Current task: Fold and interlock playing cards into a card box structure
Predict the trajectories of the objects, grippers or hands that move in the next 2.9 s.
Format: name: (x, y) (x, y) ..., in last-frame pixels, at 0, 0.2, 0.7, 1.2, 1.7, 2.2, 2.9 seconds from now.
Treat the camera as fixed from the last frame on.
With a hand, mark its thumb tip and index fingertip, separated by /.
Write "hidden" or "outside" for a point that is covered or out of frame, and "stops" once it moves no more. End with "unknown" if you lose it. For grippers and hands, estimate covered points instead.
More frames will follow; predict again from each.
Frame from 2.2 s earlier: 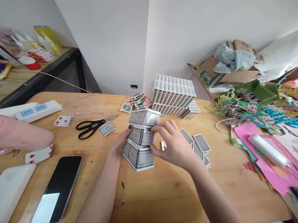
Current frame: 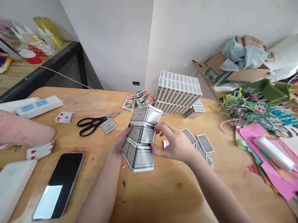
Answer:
right hand: (154, 144)/(154, 133) (153, 145)/(154, 133) (153, 148)/(153, 137) (154, 147)/(154, 138) (153, 146)/(150, 131) (157, 147)/(151, 133) (155, 145)/(155, 141)

